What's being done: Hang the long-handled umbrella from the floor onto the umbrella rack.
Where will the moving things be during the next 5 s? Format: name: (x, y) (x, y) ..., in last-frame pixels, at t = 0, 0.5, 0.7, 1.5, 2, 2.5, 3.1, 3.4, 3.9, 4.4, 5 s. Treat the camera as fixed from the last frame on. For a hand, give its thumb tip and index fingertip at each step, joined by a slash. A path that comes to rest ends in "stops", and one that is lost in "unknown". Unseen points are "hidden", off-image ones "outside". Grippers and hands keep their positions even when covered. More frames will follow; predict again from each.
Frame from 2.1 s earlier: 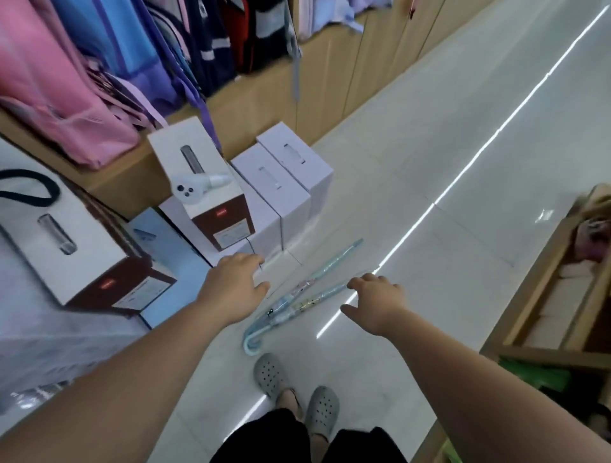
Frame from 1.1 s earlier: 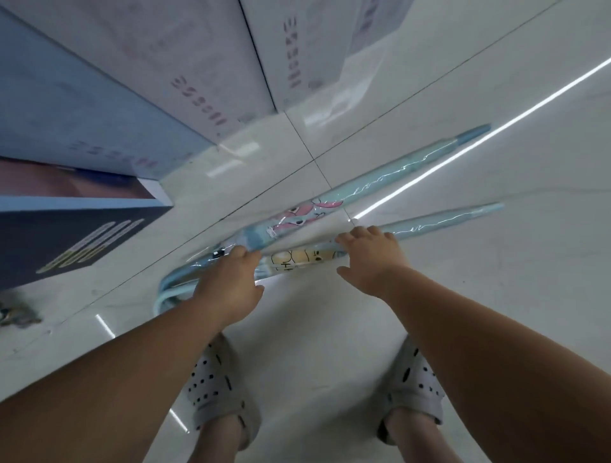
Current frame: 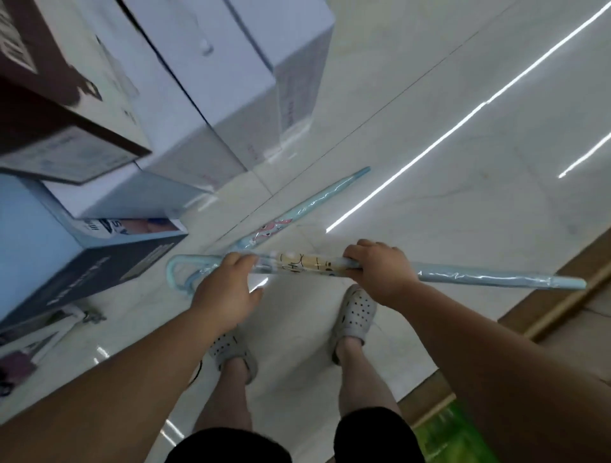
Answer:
mint umbrella with yellow cartoon print: (346, 267) outside hidden hidden hidden hidden hidden hidden hidden hidden hidden
left hand: (263, 287)/(256, 255) outside/(265, 300) unknown
right hand: (343, 267)/(345, 260) outside unknown

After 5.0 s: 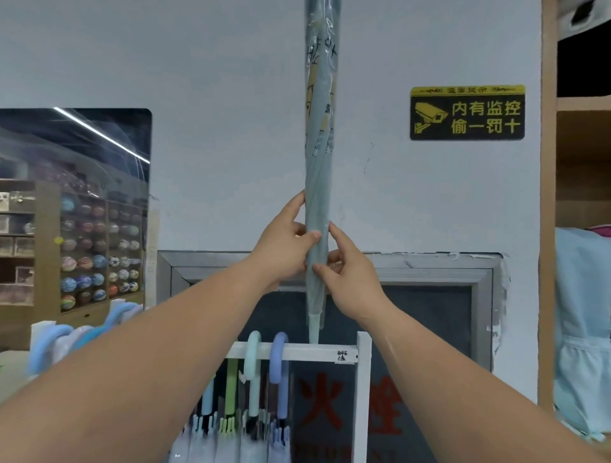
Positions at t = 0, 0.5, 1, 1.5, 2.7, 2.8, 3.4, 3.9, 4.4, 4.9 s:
mint umbrella with yellow cartoon print: (320, 134) (317, 183) (315, 227) (309, 273) (312, 369) (311, 368) (301, 414) (317, 453) outside outside
left hand: (317, 231)/(312, 188) (316, 274)/(315, 237) (315, 304)/(315, 273) (305, 247)/(305, 231) (305, 265)/(304, 256) (303, 269)/(304, 260) (310, 309)/(313, 291) (292, 234)/(302, 241) (315, 267)/(317, 246) (318, 339)/(320, 320)
right hand: (317, 260)/(324, 217) (327, 261)/(321, 247) (312, 259)/(312, 249) (304, 303)/(304, 283) (302, 303)/(305, 285) (301, 306)/(302, 291) (307, 284)/(307, 273) (304, 320)/(309, 317) (308, 335)/(315, 330) (313, 316)/(311, 306)

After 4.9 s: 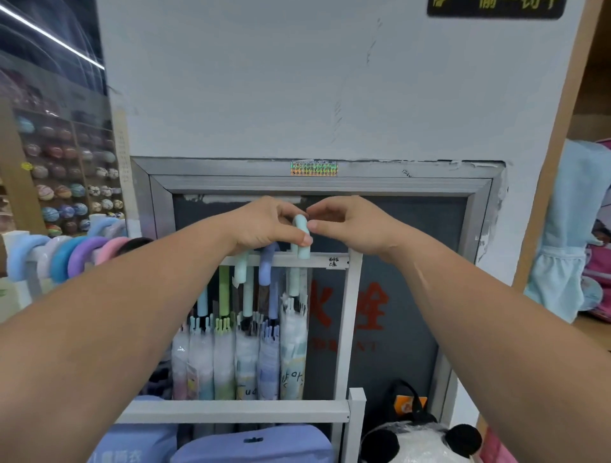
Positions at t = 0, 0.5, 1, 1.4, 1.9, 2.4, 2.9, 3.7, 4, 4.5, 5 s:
left hand: (312, 246)/(313, 230) (304, 277)/(308, 243) (275, 275)/(275, 235) (278, 274)/(265, 227) (395, 437)/(385, 359) unknown
right hand: (307, 224)/(305, 216) (296, 258)/(295, 244) (286, 254)/(291, 237) (294, 259)/(297, 234) (441, 458)/(449, 404) unknown

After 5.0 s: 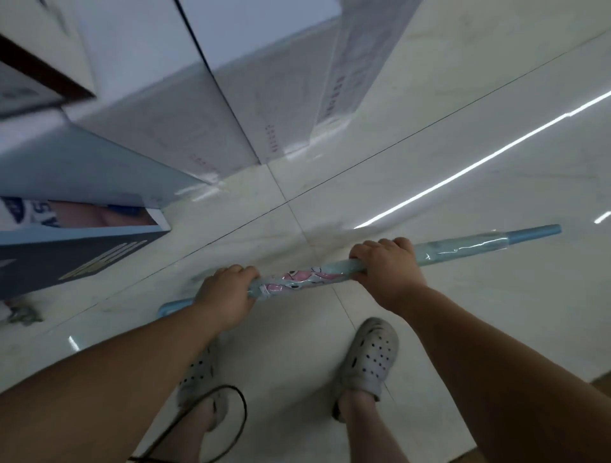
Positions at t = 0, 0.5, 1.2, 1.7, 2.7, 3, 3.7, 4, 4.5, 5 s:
blue-handled umbrella with pink cartoon print: (336, 272) outside hidden hidden hidden hidden hidden hidden hidden hidden

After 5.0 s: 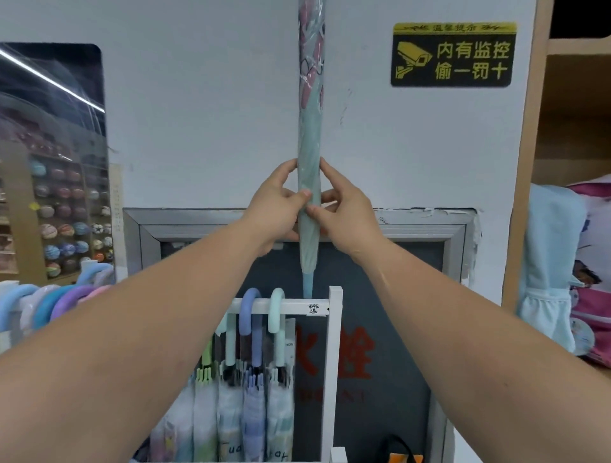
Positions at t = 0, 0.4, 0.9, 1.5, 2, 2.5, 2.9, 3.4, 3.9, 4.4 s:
blue-handled umbrella with pink cartoon print: (310, 100) (316, 156) (317, 199) (308, 257) (311, 294) (308, 295) (305, 344) (314, 391) (305, 416) (306, 425)
left hand: (307, 191)/(309, 162) (315, 212)/(318, 205) (318, 211)/(313, 182) (314, 262)/(309, 237) (303, 219)/(300, 209) (308, 225)/(308, 216) (316, 265)/(316, 249) (306, 251)/(306, 235) (312, 279)/(311, 268) (311, 289)/(314, 281)
right hand: (310, 204)/(321, 157) (311, 251)/(321, 196) (310, 259)/(309, 236) (303, 215)/(304, 199) (308, 270)/(307, 251) (314, 269)/(303, 260) (312, 230)/(313, 223) (301, 282)/(305, 271) (339, 243)/(326, 239) (308, 227)/(309, 211)

